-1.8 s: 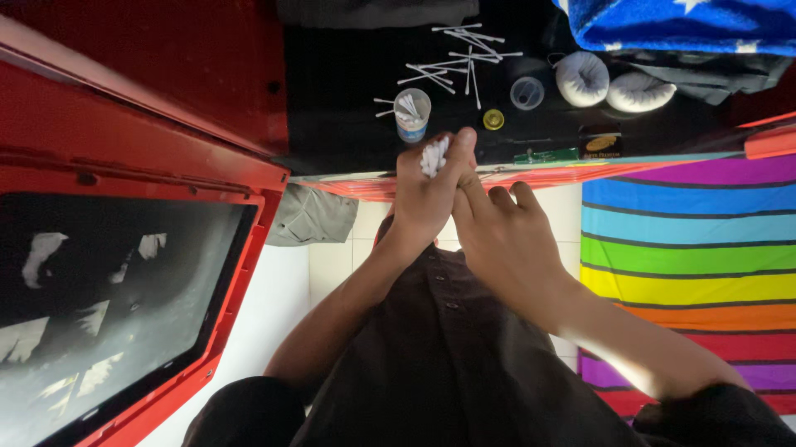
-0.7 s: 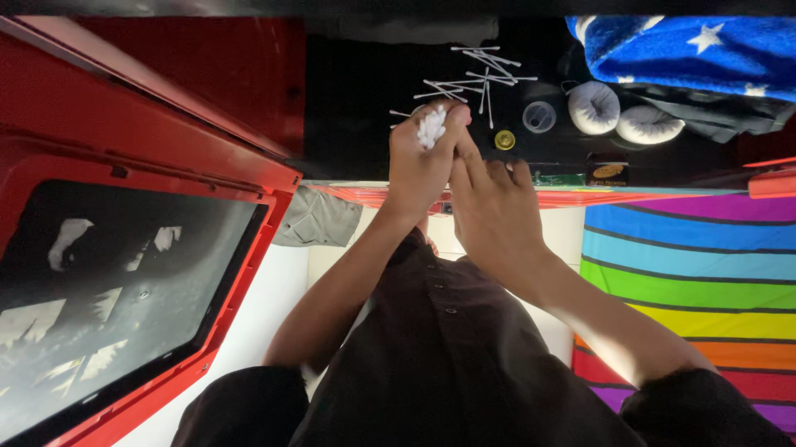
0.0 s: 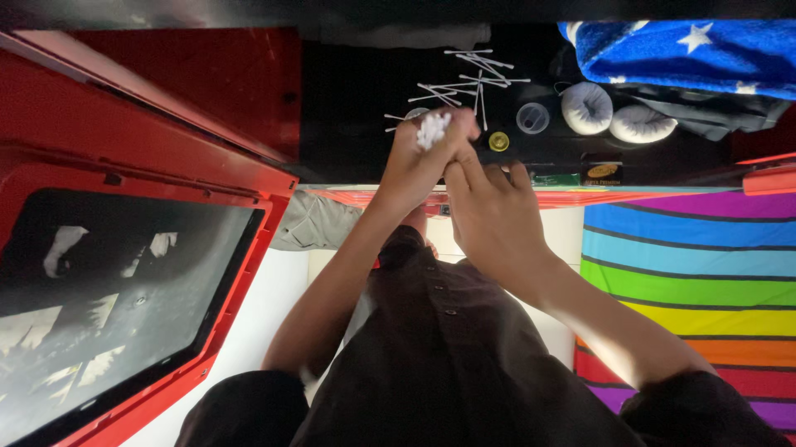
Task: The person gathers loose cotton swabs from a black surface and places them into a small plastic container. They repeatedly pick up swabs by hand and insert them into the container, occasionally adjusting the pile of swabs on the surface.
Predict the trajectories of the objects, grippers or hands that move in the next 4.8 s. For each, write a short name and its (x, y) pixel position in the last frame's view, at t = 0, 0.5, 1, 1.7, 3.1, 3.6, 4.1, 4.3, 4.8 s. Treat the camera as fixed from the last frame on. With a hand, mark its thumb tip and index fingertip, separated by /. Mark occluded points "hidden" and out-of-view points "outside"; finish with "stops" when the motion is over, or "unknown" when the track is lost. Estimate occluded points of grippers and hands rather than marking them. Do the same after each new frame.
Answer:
thick bundle of white cotton swabs: (432, 130) (404, 118) (398, 135) (400, 150) (379, 134) (387, 91) (377, 81) (378, 91) hidden
left hand: (466, 117)/(464, 140) (434, 90)/(445, 131) (439, 124)/(449, 118) (455, 140)/(462, 120) (415, 121)/(437, 131) (366, 47)/(396, 108) (377, 39)/(393, 85) (361, 43)/(388, 93) (395, 56)/(390, 76)
right hand: (459, 196)/(459, 174) (451, 193)/(445, 164) (465, 183)/(446, 153) (470, 180)/(449, 157) (482, 174)/(456, 170) (475, 153)/(467, 135) (476, 124)/(472, 110) (472, 112)/(461, 98) (499, 82)/(504, 84)

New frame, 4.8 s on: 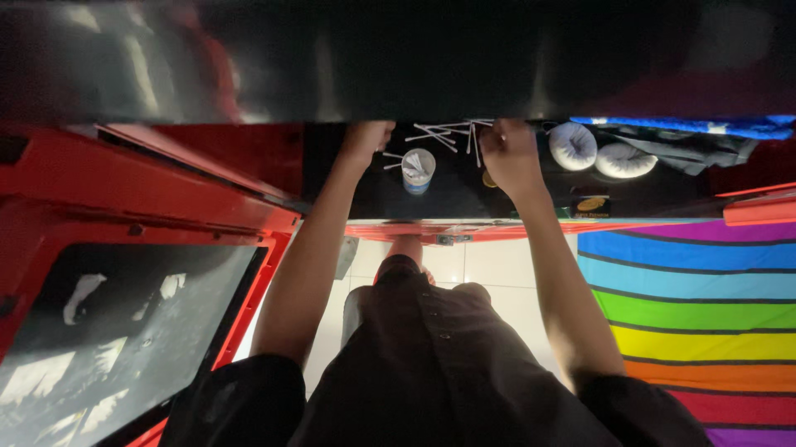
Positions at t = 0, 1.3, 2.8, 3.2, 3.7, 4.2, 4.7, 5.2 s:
small bunch of white cotton swabs: hidden hidden (450, 115) (434, 92) (403, 125) (388, 151) (402, 160) (396, 167)
left hand: (391, 101)/(386, 119) (371, 131)/(363, 127) (366, 137)/(360, 140) (367, 137)/(361, 140) (362, 139)/(358, 141) (358, 146)/(353, 146) stops
right hand: (487, 129)/(492, 130) (455, 122)/(454, 112) (445, 91)/(442, 103) (437, 69)/(442, 112) (397, 100)/(399, 130) (378, 129)/(375, 143) (396, 136)/(395, 149) (394, 146)/(388, 154)

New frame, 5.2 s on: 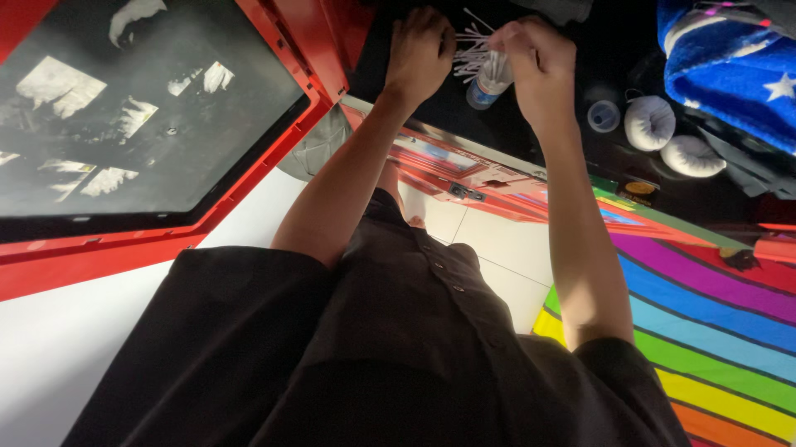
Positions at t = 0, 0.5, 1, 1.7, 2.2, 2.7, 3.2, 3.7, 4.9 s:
small clear plastic container with blue label: (489, 83) (480, 87) (512, 49) (512, 52) (487, 80) (484, 76) (484, 76) (484, 76) (491, 61)
left hand: (449, 35)/(445, 34) (446, 31)/(445, 29) (447, 27)/(445, 27) (440, 26)/(437, 12) (484, 32)/outside (466, 16)/outside outside (448, 39)/outside (487, 78)/(486, 32)
right hand: (510, 34)/(494, 44) (486, 72)/(487, 40) (520, 50)/(560, 15) (501, 61)/(527, 17) (487, 97)/(521, 44) (522, 41)/outside (551, 39)/(550, 26) (566, 24)/(560, 25) (564, 41)/(577, 28)

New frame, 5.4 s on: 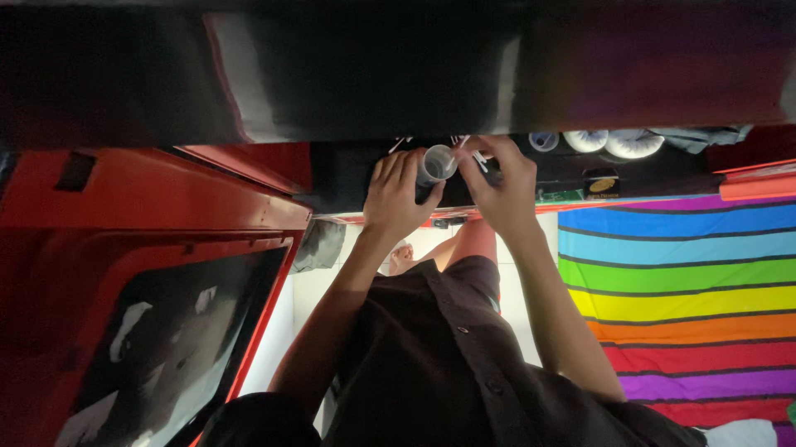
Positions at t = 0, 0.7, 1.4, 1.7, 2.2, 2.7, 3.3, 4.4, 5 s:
small clear plastic container with blue label: (435, 165) (434, 165) (435, 166) (436, 168) (439, 171) (451, 166) (471, 161) (438, 172) (435, 174)
single white cotton swab: (458, 148) (434, 167) (433, 169) hidden hidden hidden hidden hidden hidden
single white cotton swab: hidden (468, 139) (476, 138) (455, 174) hidden hidden hidden hidden hidden
left hand: (440, 182)/(420, 149) (438, 181)/(421, 149) (439, 182)/(420, 150) (436, 184)/(423, 149) (444, 186)/(421, 153) (451, 195)/(422, 145) (430, 179)/(418, 139) (442, 181)/(426, 146) (441, 182)/(423, 148)
right hand: (460, 153)/(467, 141) (471, 156)/(479, 144) (496, 151)/(497, 148) (463, 180)/(468, 173) (443, 207)/(464, 142) (452, 188)/(456, 144) (470, 185)/(487, 142) (450, 205)/(451, 185) (460, 186)/(461, 172)

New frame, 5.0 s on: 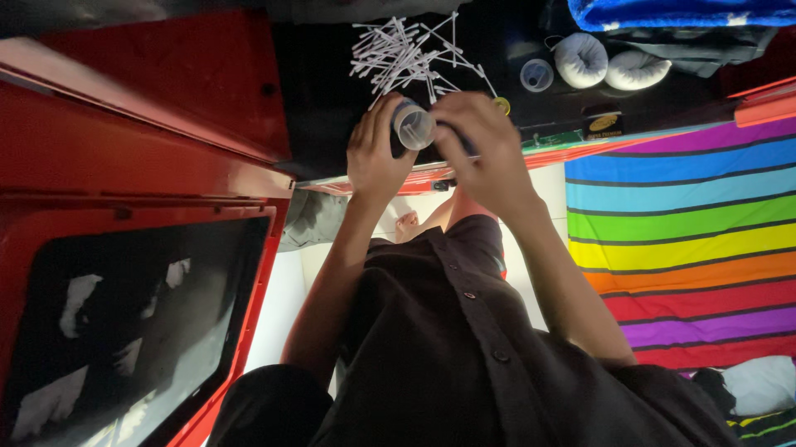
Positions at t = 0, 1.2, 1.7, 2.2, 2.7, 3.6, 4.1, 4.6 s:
small clear plastic container with blue label: (413, 125) (417, 122) (417, 121) (418, 122) (418, 121) (416, 124) (421, 123) (400, 136)
single white cotton swab: hidden (441, 135) (421, 132) hidden hidden hidden hidden hidden
single white cotton swab: hidden (455, 95) (455, 95) (459, 99) (456, 101) (411, 135) hidden hidden
single white cotton swab: hidden hidden hidden (454, 105) (469, 141) hidden hidden hidden
left hand: (421, 134)/(395, 97) (416, 134)/(396, 95) (416, 136)/(397, 94) (417, 136)/(398, 95) (416, 138)/(398, 96) (423, 134)/(395, 99) (422, 142)/(402, 99) (400, 151)/(392, 107)
right hand: (437, 132)/(435, 117) (459, 148)/(462, 140) (466, 124)/(465, 107) (478, 112)/(477, 110) (486, 119)/(489, 116) (426, 158)/(421, 140) (438, 165)/(425, 141) (476, 153)/(482, 133)

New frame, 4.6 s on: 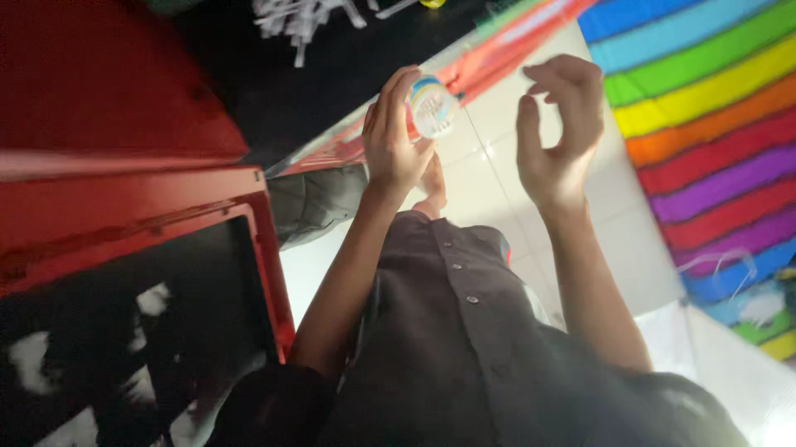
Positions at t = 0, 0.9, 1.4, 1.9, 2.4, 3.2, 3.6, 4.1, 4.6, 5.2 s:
small clear plastic container with blue label: (430, 106) (414, 124) (455, 122) (444, 129) (478, 80) outside outside outside outside (361, 33)
single white cotton swab: hidden (426, 97) (450, 113) (473, 128) (670, 91) outside outside outside hidden hidden
left hand: (434, 122)/(415, 75) (417, 121)/(411, 90) (449, 130)/(458, 92) (440, 132)/(448, 96) (468, 93)/(484, 33) (475, 0)/outside outside outside outside (351, 39)/(323, 19)
right hand: (529, 106)/(533, 80) (385, 187)/(390, 181) (363, 178)/(362, 169) (455, 160)/(452, 158) (587, 167)/(577, 171) outside outside outside outside outside

